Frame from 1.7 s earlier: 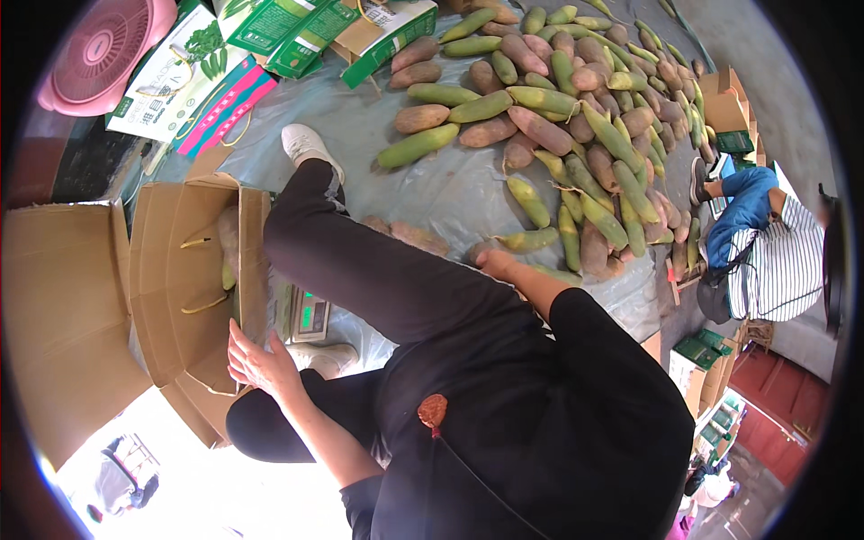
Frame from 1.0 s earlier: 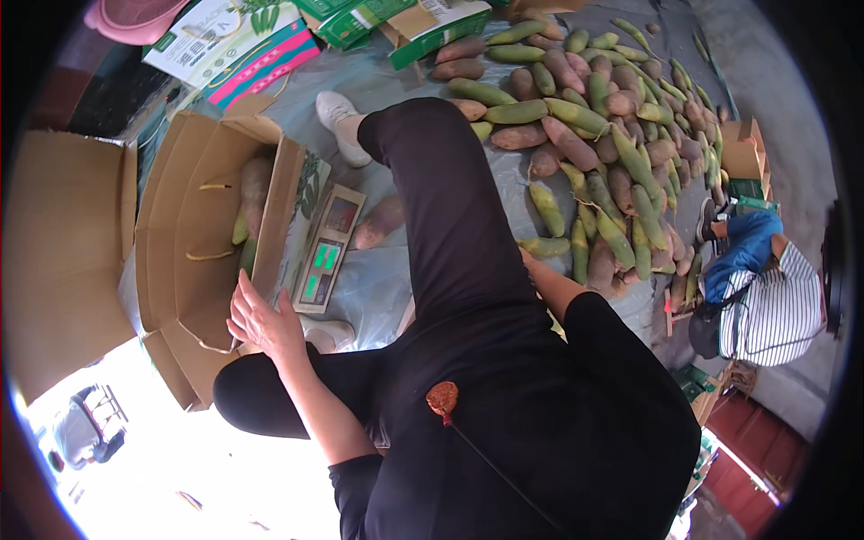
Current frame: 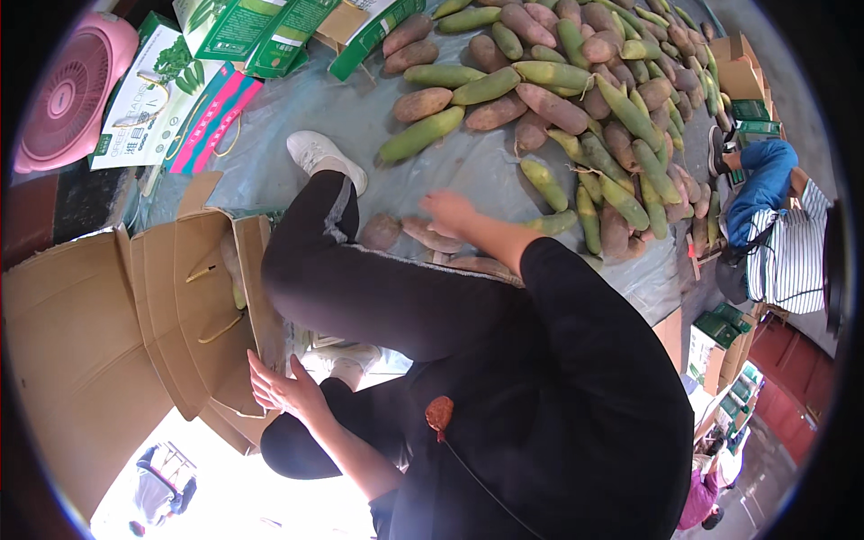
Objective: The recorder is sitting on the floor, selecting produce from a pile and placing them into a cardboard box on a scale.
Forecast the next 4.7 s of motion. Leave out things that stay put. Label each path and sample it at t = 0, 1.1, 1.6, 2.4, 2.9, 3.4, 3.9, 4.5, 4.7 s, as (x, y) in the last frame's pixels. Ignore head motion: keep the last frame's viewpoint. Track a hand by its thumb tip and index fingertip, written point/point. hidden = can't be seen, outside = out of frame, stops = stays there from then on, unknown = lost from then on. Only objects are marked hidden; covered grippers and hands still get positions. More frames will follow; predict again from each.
cardboard box packed with radishes: (209, 310) (209, 310) (209, 310) (209, 310) (209, 310) (209, 310) (223, 301) (257, 422) (311, 460)
plump reddish radish: (379, 232) (475, 190) (470, 154) stops
left hand: (291, 359)/(247, 353) (295, 355)/(251, 350) (277, 376)/(233, 373) (227, 404)/(203, 402) (227, 407)/(203, 405) (240, 399)/(228, 399) (253, 369)/(266, 379) (317, 462)/(322, 458) (371, 491)/(376, 490)
right hand: (432, 230)/(423, 208) (496, 205)/(492, 178) (494, 218)/(498, 208) (491, 222)/(495, 224) (493, 228)/(494, 222) (407, 140)/(406, 131) (238, 180)/(250, 157) (218, 367)/(215, 350) (282, 423)/(280, 416)

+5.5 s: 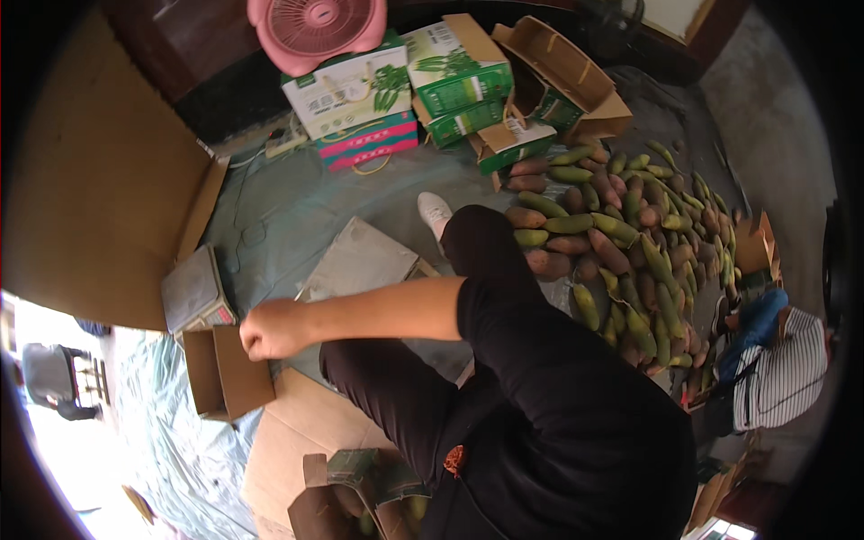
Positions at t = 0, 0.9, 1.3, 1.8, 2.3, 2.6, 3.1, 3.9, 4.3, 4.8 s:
cardboard box packed with radishes: (337, 516) (357, 478) stops
green and white carton with yellow handles: (564, 74) (564, 74) (564, 74) (564, 74) (564, 74) (564, 74) (564, 74) (561, 69) (592, 93) (648, 139)
left hand: outside (261, 524)/(258, 528) (256, 521)/(252, 524) (247, 508)/(244, 510) (236, 485)/(233, 486) (230, 456)/(228, 457) (227, 405)/(225, 406) (255, 346)/(254, 347) (249, 343)/(250, 343) (254, 335)/(257, 333)
right hand: (255, 359)/(254, 353) (523, 192)/(516, 189) (528, 204)/(523, 201) (536, 209)/(532, 207) (539, 200)/(535, 199) (555, 167)/(551, 166) (586, 123)/(587, 124) (591, 109)/(602, 106) (639, 151)/(645, 142) (693, 196)/(697, 193)

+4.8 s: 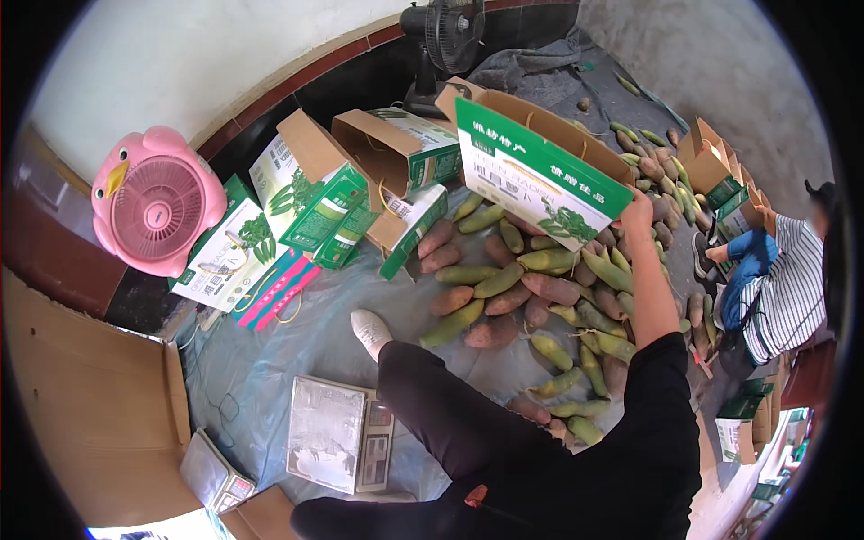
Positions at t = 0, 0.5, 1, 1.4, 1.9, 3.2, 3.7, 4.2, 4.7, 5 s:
green and white carton with yellow handles: (540, 169) (466, 201) (254, 401) (278, 450) (270, 456) (286, 451) (284, 450) (284, 461) (280, 449) (283, 454)
short green radish: (556, 383) (556, 383) (556, 383) (556, 383) (556, 383) (558, 389) (534, 358) (278, 406) hidden hidden
left hand: (268, 513)/(269, 509) (266, 520)/(262, 513) (237, 460)/(247, 428) (250, 500)/(244, 491) (299, 500)/(294, 499) (324, 492)/(313, 480) (326, 490)/(321, 486) stops
right hand: (621, 194)/(626, 183) (610, 150)/(594, 118) (177, 379)/(170, 369) (168, 402)/(140, 400) (452, 294)/(445, 284) (546, 391)/(544, 389) (531, 363)/(530, 348) (280, 406)/(267, 384) (283, 468)/(282, 462) (291, 403)/(281, 383)

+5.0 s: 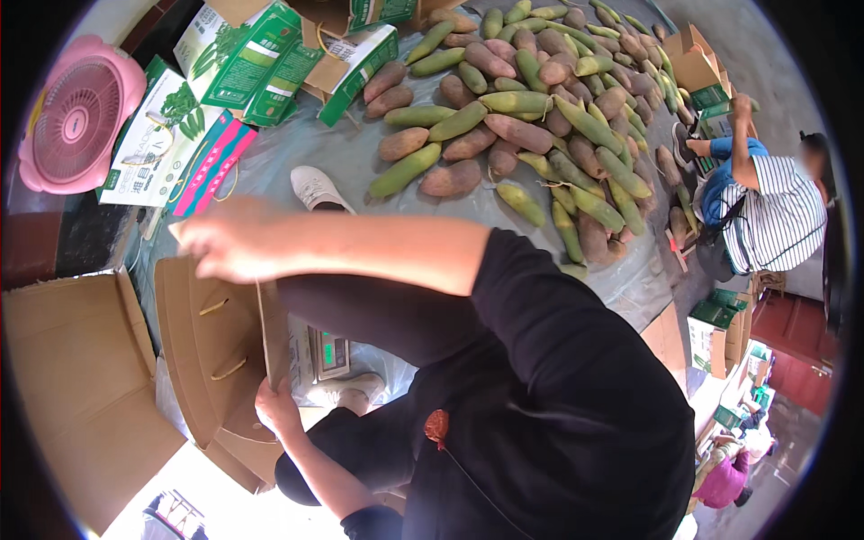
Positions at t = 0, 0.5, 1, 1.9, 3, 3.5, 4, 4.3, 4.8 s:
green and white carton with yellow handles: (227, 351) (223, 342) (219, 348) (232, 339) (233, 343) (229, 343) (236, 337) stops
stubby yellow-green radish: (520, 202) (512, 199) (515, 207) (271, 156) hidden hidden hidden (278, 335) (278, 335)
pointed green radish: (458, 121) (458, 121) (458, 121) (458, 121) (458, 121) (454, 123) (454, 130) (453, 136) (318, 161)
right hand: (204, 274)/(192, 252) (503, 201)/(504, 194) (514, 206)/(512, 193) (286, 187)/(264, 133) (406, 176)/(407, 166) (479, 122)/(474, 113) (468, 118)/(467, 115) (474, 140)/(474, 123) (358, 168)/(331, 137)

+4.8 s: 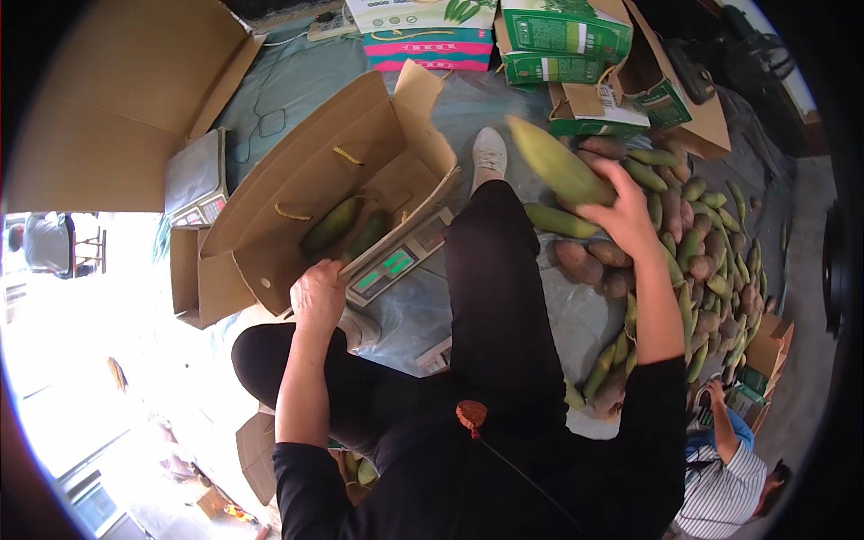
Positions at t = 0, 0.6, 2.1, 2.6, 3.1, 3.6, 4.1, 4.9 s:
green and white carton with yellow handles: (331, 189) (317, 199) (316, 180) (317, 191) (327, 191) (320, 198) (314, 194) (311, 183)
pointed green radish: (560, 165) (392, 195) stops
green radish with a long root: hidden hidden (629, 379) (633, 365) (620, 226) (334, 213) hidden hidden
left hand: (341, 277)/(345, 270) (332, 277)/(328, 267) (322, 272)/(318, 265) (330, 277)/(323, 267) (338, 277)/(337, 265) (341, 273)/(335, 263) (330, 275)/(329, 263) (326, 273)/(321, 269)
right hand: (587, 208)/(595, 167) (429, 163)/(437, 127) (628, 346)/(628, 347) (639, 343)/(637, 349) (682, 223)/(664, 213) (371, 136)/(369, 134) (563, 281)/(564, 274) (491, 297)/(505, 280)

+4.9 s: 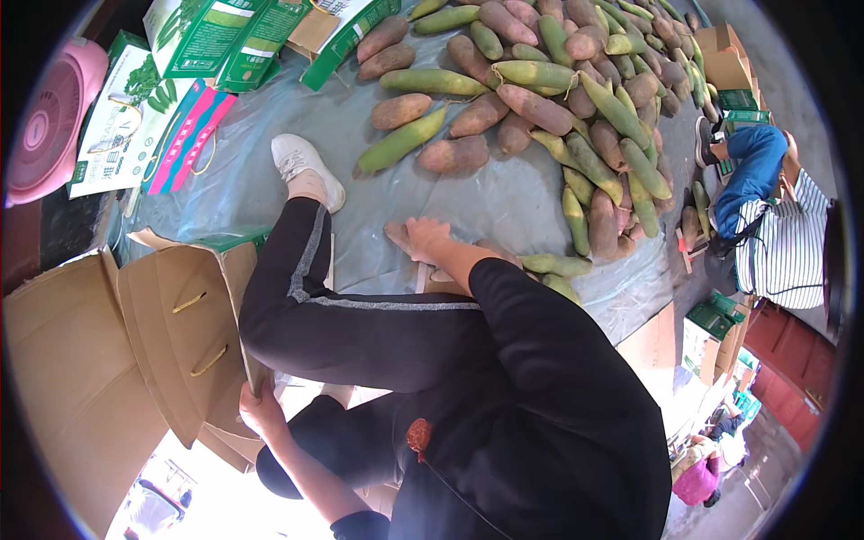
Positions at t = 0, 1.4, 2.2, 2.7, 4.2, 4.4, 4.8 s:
green and white carton with yellow handles: (196, 337) (181, 331) (207, 325) (207, 328) (199, 339) (208, 320) (205, 328)
tapered reddish radish: (409, 240) (442, 184) stops
slender green radish: (553, 265) (556, 265) (502, 168) (144, 288) (215, 304) stops
thick green radish: (562, 289) (562, 289) (562, 289) hidden (555, 288) (571, 293) (533, 213)
right hand: (413, 257)/(414, 230) (539, 269)/(532, 254) (508, 173)/(507, 143) (154, 321)/(108, 282) (548, 276)/(543, 265) (562, 278)/(563, 260) (547, 204)/(553, 176)

